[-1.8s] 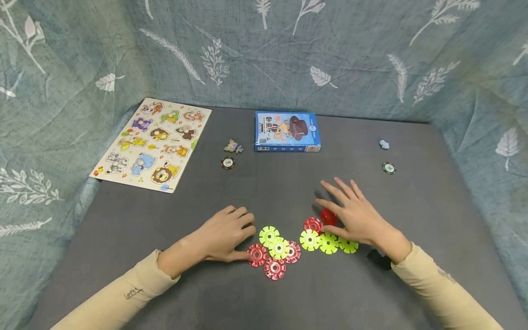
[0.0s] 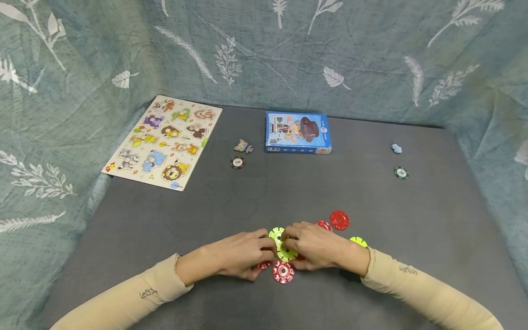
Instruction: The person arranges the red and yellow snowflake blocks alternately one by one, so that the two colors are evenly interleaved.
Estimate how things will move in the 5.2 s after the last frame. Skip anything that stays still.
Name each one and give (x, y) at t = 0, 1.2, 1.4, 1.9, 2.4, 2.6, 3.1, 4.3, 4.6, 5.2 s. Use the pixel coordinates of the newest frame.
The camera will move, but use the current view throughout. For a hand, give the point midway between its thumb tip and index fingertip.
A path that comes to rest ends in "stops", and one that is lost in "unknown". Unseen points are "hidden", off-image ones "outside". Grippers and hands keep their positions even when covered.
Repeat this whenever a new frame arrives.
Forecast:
red snowflake block: (263, 264) (230, 186) stops
yellow snowflake block: (287, 251) (297, 249) (297, 249) (300, 238) (283, 198) (272, 189) (252, 185) (246, 183) stops
left hand: (254, 262) (225, 188) stops
right hand: (276, 252) (282, 251) (284, 250) (285, 236) (269, 198) (258, 188) (239, 183) (233, 181) stops

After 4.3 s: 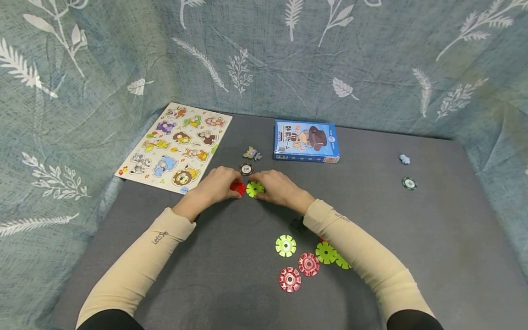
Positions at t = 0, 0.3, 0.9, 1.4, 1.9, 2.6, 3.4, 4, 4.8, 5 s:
left hand: (233, 190) (233, 190) (233, 190) (233, 190) (244, 188) (253, 190) stops
right hand: (242, 187) (242, 188) (242, 189) (242, 189) (254, 185) (278, 187) (323, 221) (332, 228) (332, 228) (329, 222)

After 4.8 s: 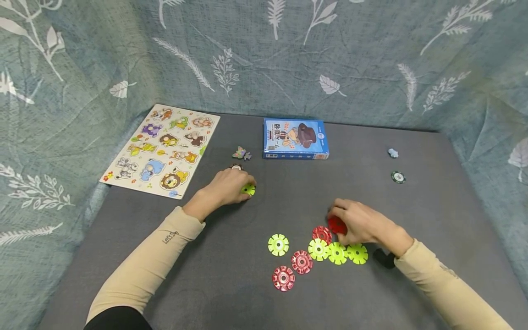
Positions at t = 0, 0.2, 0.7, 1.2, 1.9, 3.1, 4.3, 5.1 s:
red snowflake block: (337, 225) (334, 219) (313, 198) (278, 189) (263, 189) stops
right hand: (322, 226) (319, 220) (298, 200) (264, 187) (249, 187) (250, 189) (254, 186) (267, 231)

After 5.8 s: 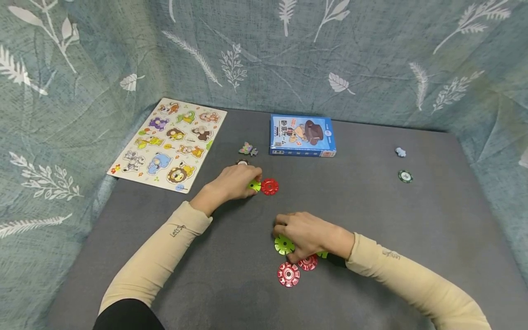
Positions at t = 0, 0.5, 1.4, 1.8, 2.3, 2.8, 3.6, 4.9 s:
yellow snowflake block: (284, 244) (283, 245) (283, 245) (297, 233) (299, 200) (290, 186) stops
left hand: (249, 187) (255, 185) (264, 188) stops
right hand: (271, 245) (271, 246) (272, 246) (285, 232) (285, 199) (276, 185) stops

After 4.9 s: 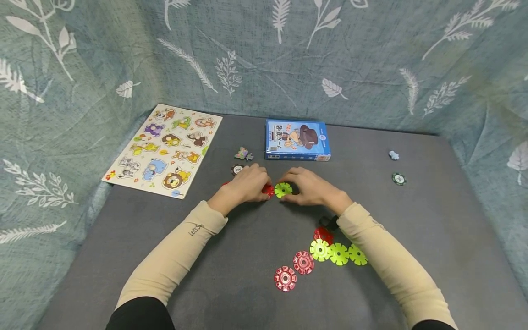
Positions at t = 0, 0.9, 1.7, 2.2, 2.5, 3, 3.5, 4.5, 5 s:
red snowflake block: (285, 279) (285, 279) (283, 285) (282, 286) (281, 285) (293, 265) (301, 259) (312, 198) (302, 191)
left hand: (259, 191) (260, 191) (260, 191) (260, 191) (260, 191) (260, 191) (273, 188) stops
right hand: (270, 190) (278, 235) (274, 281) (274, 281) (270, 279) (279, 262) (285, 253) (297, 196) (288, 188)

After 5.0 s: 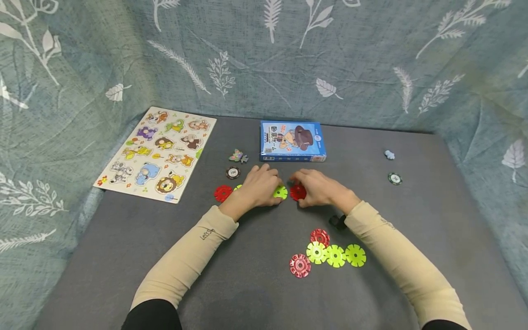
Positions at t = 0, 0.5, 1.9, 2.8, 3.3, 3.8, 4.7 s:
right hand: (283, 189) (281, 189) (282, 191) (311, 215) (327, 235) (336, 252) (338, 256)

